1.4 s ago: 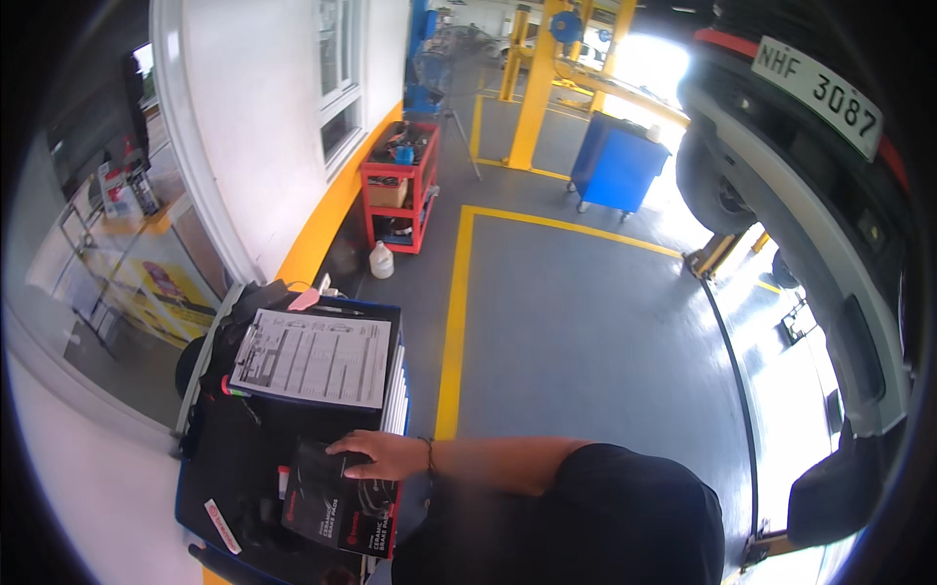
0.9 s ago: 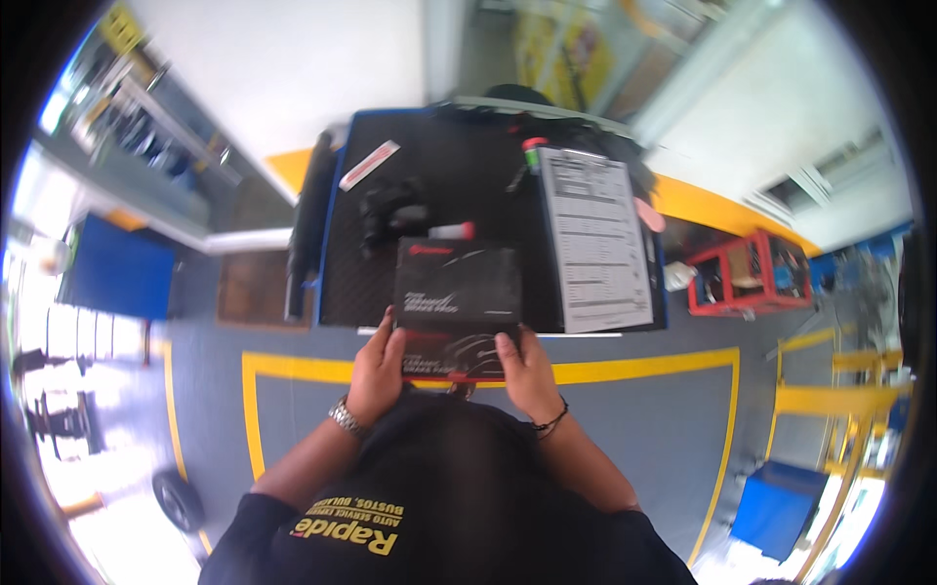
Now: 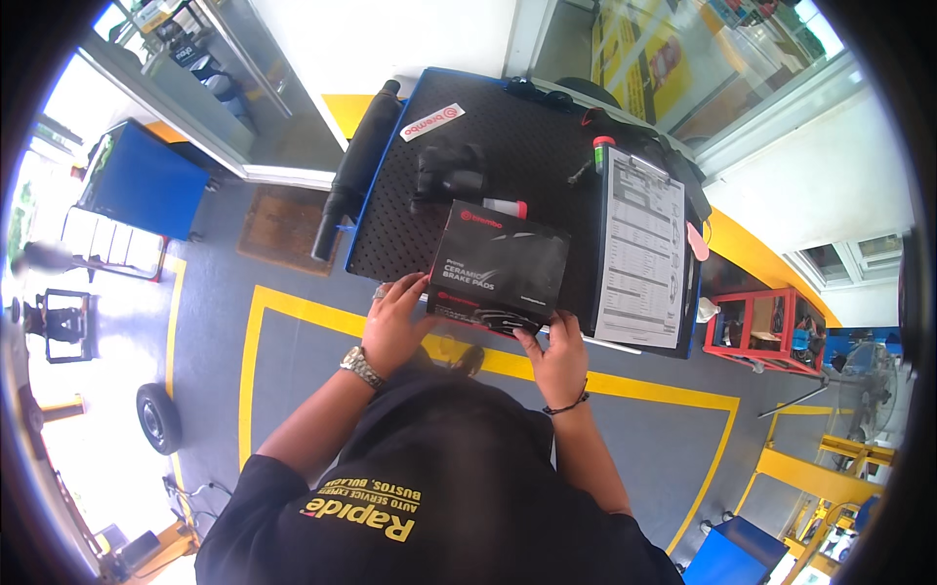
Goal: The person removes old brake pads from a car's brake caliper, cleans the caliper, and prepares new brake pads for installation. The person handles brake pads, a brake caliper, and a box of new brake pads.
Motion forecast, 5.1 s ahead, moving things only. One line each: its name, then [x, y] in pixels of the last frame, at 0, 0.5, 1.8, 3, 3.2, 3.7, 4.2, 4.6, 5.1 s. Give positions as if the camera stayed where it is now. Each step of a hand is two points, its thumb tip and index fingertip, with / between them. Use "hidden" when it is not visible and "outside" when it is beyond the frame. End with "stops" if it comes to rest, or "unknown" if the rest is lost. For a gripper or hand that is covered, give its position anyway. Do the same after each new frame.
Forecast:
black and red brake pad box: [498, 269] [502, 240] [502, 240] [502, 240] [502, 240] [502, 240] [502, 240] [502, 240] [494, 271]
white and red Brembo sticker: [432, 121] [432, 121] [431, 385] [427, 382] [444, 414] hidden hidden hidden hidden
blue tool cart drawer: [603, 344] hidden [507, 376] [497, 362] stops
left hand: [437, 316]/[421, 268] [424, 185]/[414, 179] [395, 386]/[393, 382] [399, 394]/[399, 389] [420, 410]/[422, 400] [473, 405]/[469, 394] [445, 426]/[442, 411] [436, 391]/[435, 365] [447, 266]/[438, 220]
right hand: [516, 334]/[548, 306] [543, 320]/[561, 313] [524, 434]/[539, 411] [515, 453]/[545, 441] [526, 453]/[555, 440] [535, 449]/[565, 438] [515, 454]/[536, 435] [520, 450]/[535, 433] [533, 287]/[551, 275]

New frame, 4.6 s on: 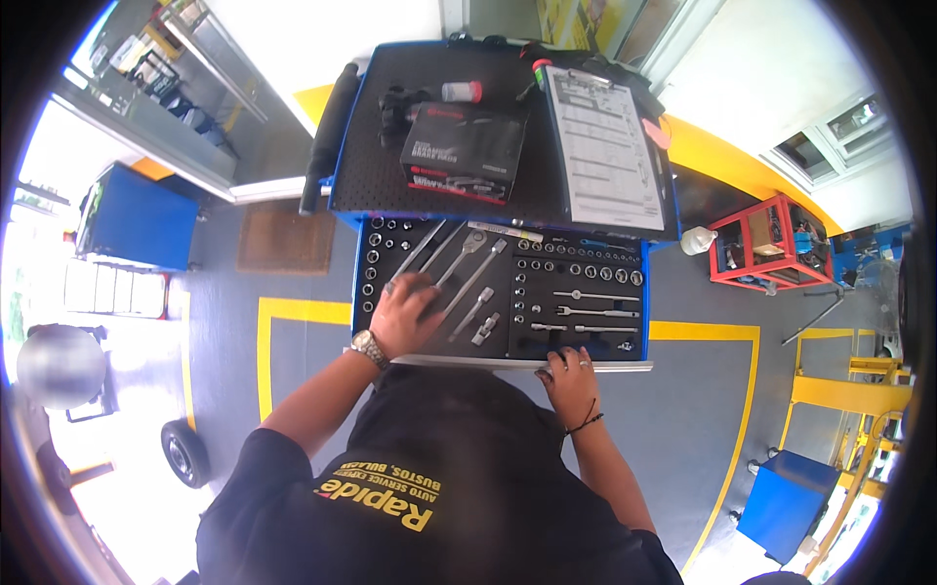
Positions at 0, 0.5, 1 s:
black and red brake pad box: [463, 151] [471, 177] [621, 171]
blue tool cart drawer: [501, 290] [497, 262] hidden
left hand: [439, 315]/[433, 285] [426, 181]/[413, 149] [553, 197]/[570, 100]
right hand: [540, 376]/[551, 353] [508, 182]/[526, 179] [683, 296]/[698, 234]

